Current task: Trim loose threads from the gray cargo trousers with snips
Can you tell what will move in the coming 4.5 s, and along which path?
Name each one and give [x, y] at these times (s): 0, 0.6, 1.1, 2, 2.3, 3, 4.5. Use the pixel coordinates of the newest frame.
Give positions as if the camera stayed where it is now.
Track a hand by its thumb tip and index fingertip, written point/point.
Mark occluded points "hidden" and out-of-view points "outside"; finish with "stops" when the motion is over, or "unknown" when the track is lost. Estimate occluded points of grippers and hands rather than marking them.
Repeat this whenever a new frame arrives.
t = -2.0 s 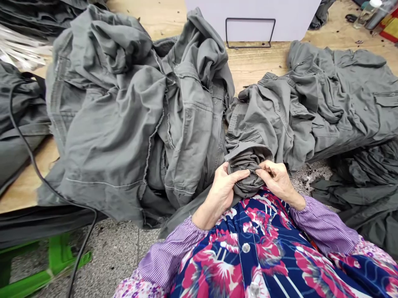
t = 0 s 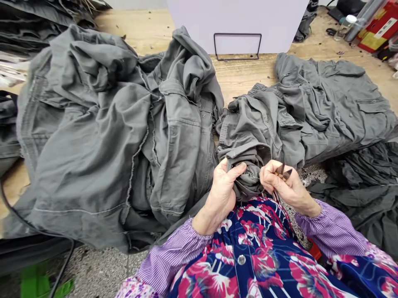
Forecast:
gray cargo trousers: [256, 137] [256, 136] [257, 134] [260, 129] [262, 127] [262, 126] [263, 143]
small metal thread snips: [283, 172] [273, 168] [295, 155] [295, 160] [286, 160] [268, 159] [270, 188]
left hand: [247, 164]/[242, 155] [248, 162]/[243, 153] [257, 175]/[235, 157] [268, 159]/[264, 165] [268, 156]/[265, 163] [264, 149]/[260, 157] [253, 175]/[251, 169]
right hand: [266, 174]/[270, 183] [263, 172]/[262, 169] [277, 160]/[286, 170] [275, 162]/[278, 170] [280, 153]/[273, 156] [269, 163]/[268, 163] [270, 194]/[267, 183]

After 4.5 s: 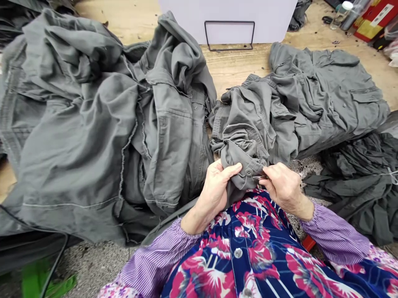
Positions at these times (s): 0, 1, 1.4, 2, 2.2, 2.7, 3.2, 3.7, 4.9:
gray cargo trousers: [254, 132] [248, 133] [247, 131] [247, 132] [245, 133] [244, 132] [239, 132] [239, 132] [233, 132]
small metal thread snips: [262, 177] [268, 143] [260, 155] [233, 186] [236, 188] [250, 175] [255, 167] [228, 173] [219, 171]
left hand: [244, 164]/[243, 159] [235, 156]/[224, 155] [222, 156]/[208, 153] [194, 153]/[192, 148] [199, 168]/[191, 164] [215, 184]/[211, 177] [214, 186]/[210, 178] [205, 174]/[199, 171] [206, 180]/[205, 178]
right hand: [262, 183]/[258, 173] [264, 142]/[264, 143] [246, 160]/[250, 158] [238, 183]/[233, 187] [241, 184]/[232, 185] [236, 179]/[234, 166] [236, 174]/[246, 183] [218, 175]/[215, 175] [219, 176]/[218, 169]

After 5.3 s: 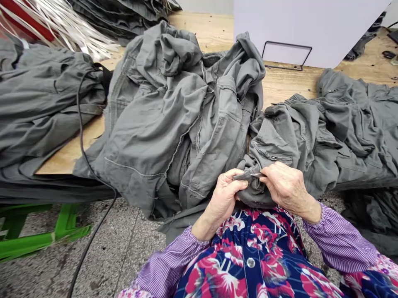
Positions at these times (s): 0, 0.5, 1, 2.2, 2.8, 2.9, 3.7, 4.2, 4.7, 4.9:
small metal thread snips: [257, 175] [259, 169] [260, 181] [305, 179] [317, 167] [307, 176] [300, 164] [291, 158] [265, 171] [272, 178]
left hand: [248, 183]/[246, 180] [249, 184]/[249, 183] [253, 197]/[242, 190] [260, 184]/[257, 187] [278, 175]/[275, 169] [278, 174]/[274, 169] [279, 155]/[276, 156] [255, 156]/[251, 155] [246, 162]/[246, 168] [239, 165]/[240, 168]
right hand: [261, 179]/[262, 179] [262, 174]/[262, 174] [259, 186]/[259, 180] [293, 174]/[293, 174] [303, 166]/[303, 172] [295, 170]/[297, 174] [301, 168]/[301, 163] [284, 161]/[284, 152] [262, 170]/[259, 167] [267, 174]/[263, 174]

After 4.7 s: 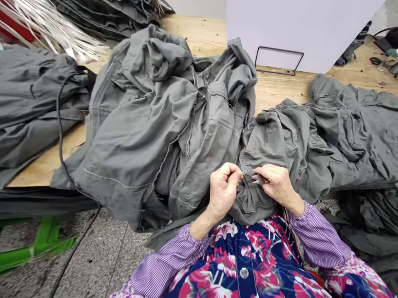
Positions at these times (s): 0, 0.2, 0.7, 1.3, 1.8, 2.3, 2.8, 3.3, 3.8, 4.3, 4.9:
gray cargo trousers: [274, 151] [275, 152] [280, 151] [280, 150] [282, 149] [280, 148] [281, 148] [288, 151] [288, 150] [287, 151] [282, 156]
small metal thread snips: [259, 180] [265, 186] [285, 191] [305, 179] [287, 177] [311, 174] [316, 176] [314, 180] [295, 183] [297, 175] [299, 166]
left hand: [238, 171]/[239, 178] [231, 174]/[232, 177] [261, 177]/[273, 171] [280, 172]/[279, 175] [280, 174]/[279, 176] [281, 176]/[286, 173] [290, 179]/[286, 178] [297, 183]/[296, 187] [292, 173]/[290, 173] [291, 177]/[289, 177] [293, 206]/[293, 211]
right hand: [255, 178]/[253, 175] [260, 182]/[256, 182] [273, 189]/[275, 187] [299, 181]/[302, 174] [289, 179]/[287, 179] [306, 176]/[306, 169] [305, 171]/[301, 173] [300, 179]/[300, 186] [296, 183]/[293, 178] [292, 182]/[288, 180] [283, 161]/[286, 155]

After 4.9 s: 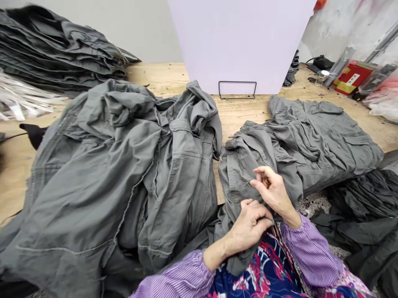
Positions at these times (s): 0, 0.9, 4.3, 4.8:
gray cargo trousers: [252, 174] [250, 189] [260, 182] [253, 179]
small metal thread snips: [266, 180] [249, 173] hidden hidden
left hand: [270, 222]/[271, 227] [232, 179]/[225, 171] unknown
right hand: [251, 179]/[253, 173] [241, 192]/[243, 179] [236, 197]/[235, 199] [231, 157]/[233, 160]

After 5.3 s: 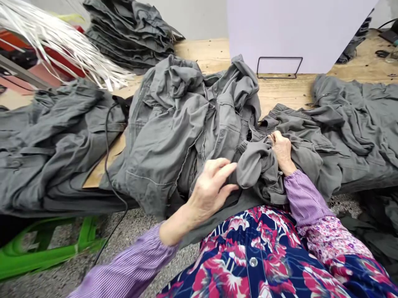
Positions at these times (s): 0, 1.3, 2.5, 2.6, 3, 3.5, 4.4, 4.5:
gray cargo trousers: [283, 157] [274, 164] hidden hidden [242, 179] [238, 184] stops
small metal thread snips: hidden hidden hidden hidden hidden [252, 193] [233, 144] [234, 145]
left hand: [232, 181]/[235, 170] [230, 161]/[228, 166] unknown
right hand: [267, 137]/[269, 139] [285, 108]/[290, 109] unknown

